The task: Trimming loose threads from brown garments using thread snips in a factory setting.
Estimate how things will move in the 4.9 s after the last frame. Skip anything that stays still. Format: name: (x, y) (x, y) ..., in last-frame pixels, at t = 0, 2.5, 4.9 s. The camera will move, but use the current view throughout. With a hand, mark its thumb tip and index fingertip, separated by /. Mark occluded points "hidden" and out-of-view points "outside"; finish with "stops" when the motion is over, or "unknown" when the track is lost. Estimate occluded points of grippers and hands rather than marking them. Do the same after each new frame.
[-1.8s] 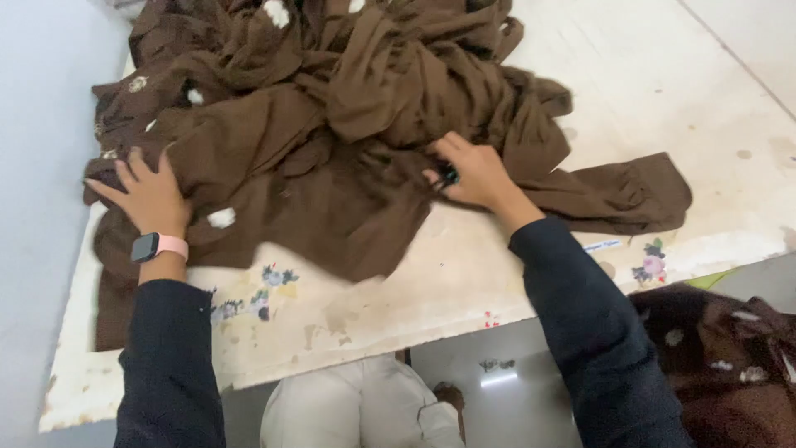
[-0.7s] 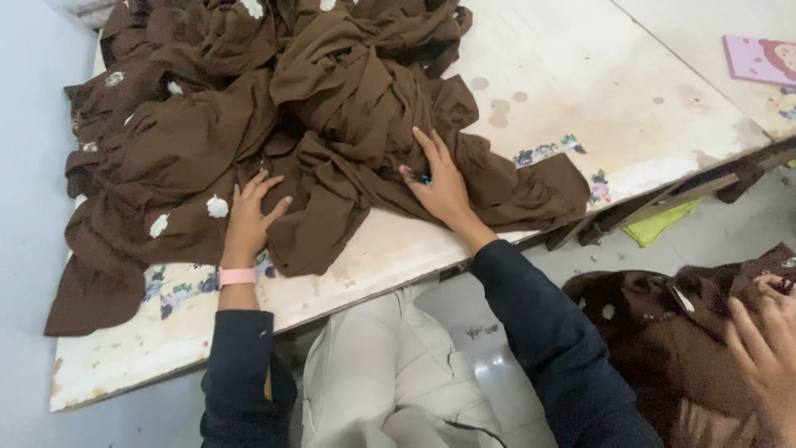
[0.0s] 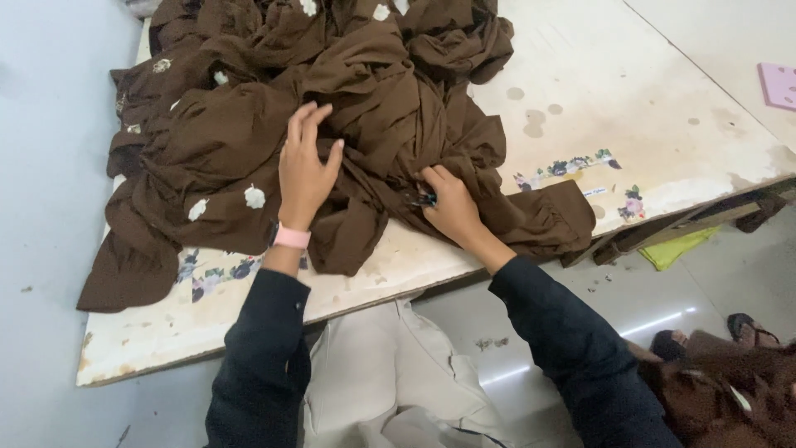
brown garment with embroidered flowers: (404, 143) (430, 135) (392, 83)
left hand: (339, 138)/(330, 107) (369, 164)/(351, 133) (32, 104)/(83, 92)
right hand: (428, 197)/(420, 182) (711, 81)/(747, 44) (650, 125)/(630, 99)

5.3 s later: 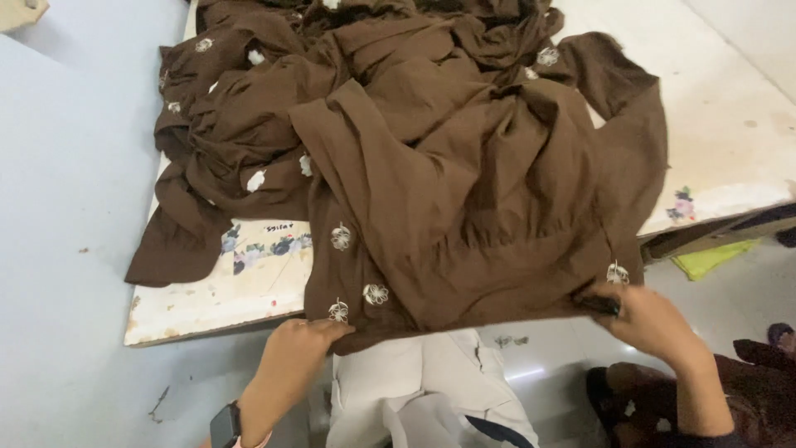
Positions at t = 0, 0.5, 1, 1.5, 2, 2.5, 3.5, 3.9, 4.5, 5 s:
black and teal thread snips: (602, 304) (491, 222) (385, 304) (437, 313) (503, 259) (508, 261) (474, 273) (457, 266) (466, 267) (475, 249)
brown garment with embroidered flowers: (479, 205) (481, 184) (483, 190) (483, 195) (479, 187) (475, 191) (465, 184) (461, 181) (463, 180) (468, 187)
left hand: (306, 345)/(349, 325) (310, 218)/(299, 211) (300, 173)/(322, 164) (98, 204)/(94, 159) (431, 302)/(434, 304) (405, 274)/(400, 219) (392, 259)/(400, 222) (400, 270)/(391, 223) (408, 295)/(369, 220) (406, 282)/(374, 232)
right hand: (597, 314)/(581, 293) (444, 236)/(437, 181) (394, 307)/(345, 288) (402, 328)/(383, 293) (481, 262)/(460, 234) (453, 258)/(456, 243) (464, 276)/(466, 264) (446, 275)/(450, 255) (439, 267)/(454, 262) (452, 249)/(456, 253)

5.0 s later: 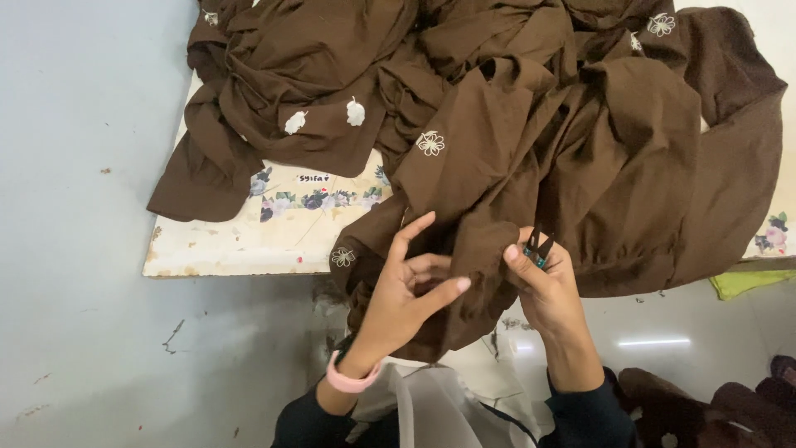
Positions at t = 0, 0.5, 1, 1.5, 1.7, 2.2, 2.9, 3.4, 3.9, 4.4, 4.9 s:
black and teal thread snips: (536, 251) (525, 269) (494, 275) (560, 279) (544, 257) (504, 285) (513, 296) (514, 292) (499, 238) (530, 251) (492, 270)
left hand: (460, 282)/(428, 214) (474, 272)/(435, 218) (480, 279)/(445, 223) (473, 281)/(439, 228) (460, 277)/(432, 226) (460, 281)/(452, 273) (456, 282)/(460, 296) (466, 292)/(457, 313) (462, 383)/(463, 308) (451, 290)/(449, 280) (460, 288)/(457, 282)
right hand: (510, 247)/(511, 251) (510, 267)/(529, 248) (512, 268)/(499, 271) (525, 266)/(556, 251) (514, 251)/(529, 251) (462, 286)/(481, 281) (494, 292)/(498, 283) (497, 286)/(502, 282) (461, 234)/(461, 228) (516, 253)/(527, 231) (489, 273)/(489, 259)

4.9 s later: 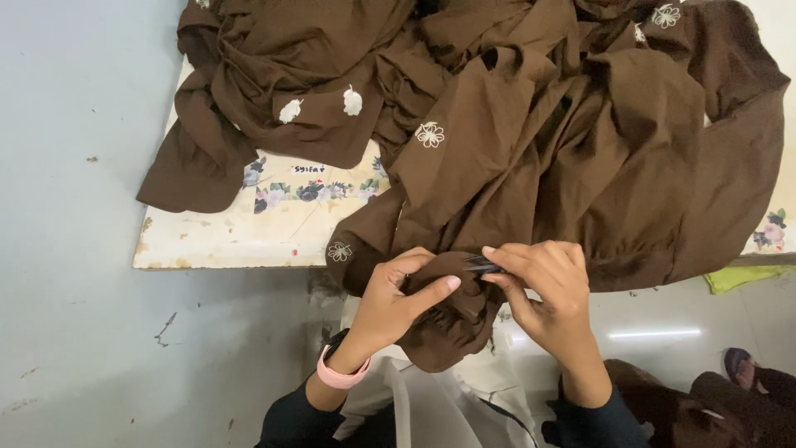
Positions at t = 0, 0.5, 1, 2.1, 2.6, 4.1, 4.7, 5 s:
black and teal thread snips: (490, 266) (486, 271) (513, 271) (510, 269) (541, 290) (524, 362) (527, 343) (533, 335)
left hand: (457, 285)/(454, 279) (452, 270)/(455, 255) (438, 274)/(441, 274) (438, 271)/(445, 283) (409, 260)/(427, 266) (460, 303)/(459, 312) (485, 324)/(444, 316) (484, 333)/(451, 312)
right hand: (487, 270)/(487, 255) (490, 272)/(491, 263) (500, 271)/(504, 255) (488, 271)/(497, 257) (492, 283)/(496, 288) (507, 343)/(504, 347) (471, 373)/(490, 313) (484, 340)/(488, 319)

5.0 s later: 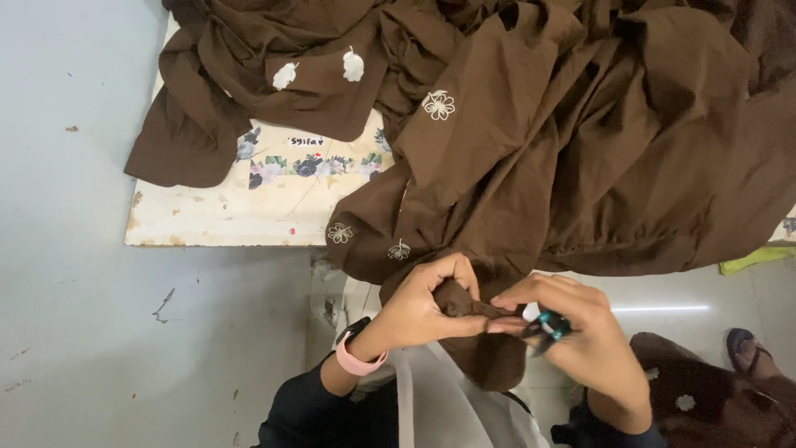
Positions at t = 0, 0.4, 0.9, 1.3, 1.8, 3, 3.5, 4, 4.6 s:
black and teal thread snips: (546, 329) (561, 309) (531, 307) (527, 304) (517, 302) (566, 296) (576, 290) (485, 329) (479, 339)
left hand: (492, 323)/(458, 300) (498, 324)/(497, 312) (495, 306)/(481, 294) (496, 304)/(486, 299) (496, 299)/(487, 295) (400, 294)/(401, 210) (387, 274)/(418, 247) (446, 293)/(437, 248) (444, 298)/(420, 254)
right hand: (493, 331)/(498, 309) (514, 304)/(523, 288) (514, 318)/(526, 300) (509, 310)/(518, 302) (511, 301)/(525, 300) (516, 289)/(518, 262) (534, 270)/(539, 255) (464, 291)/(465, 284) (464, 300)/(457, 290)

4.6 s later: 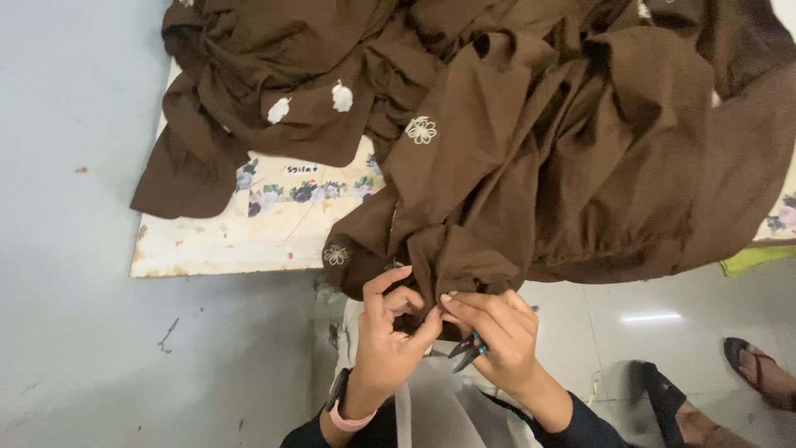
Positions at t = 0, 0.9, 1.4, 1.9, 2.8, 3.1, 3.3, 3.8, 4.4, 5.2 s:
black and teal thread snips: (470, 350) (446, 383) (592, 333) (633, 280) (550, 287) (538, 286) (534, 291) (541, 292) (509, 228) (487, 228)
brown garment with embroidered flowers: (541, 168) (554, 172) (524, 168) (492, 154) (488, 158) (493, 157) (495, 151) (504, 151) (491, 152) (493, 152)
left hand: (435, 311)/(410, 270) (433, 333)/(435, 317) (262, 169)/(268, 151) unknown
right hand: (454, 312)/(446, 303) (445, 333)/(442, 328) (568, 283)/(576, 275) (614, 255)/(636, 235) (525, 265)/(529, 245) (507, 260)/(517, 242) (507, 267)/(516, 248) (514, 268)/(524, 250) (502, 223)/(515, 216) (753, 172)/(770, 171)

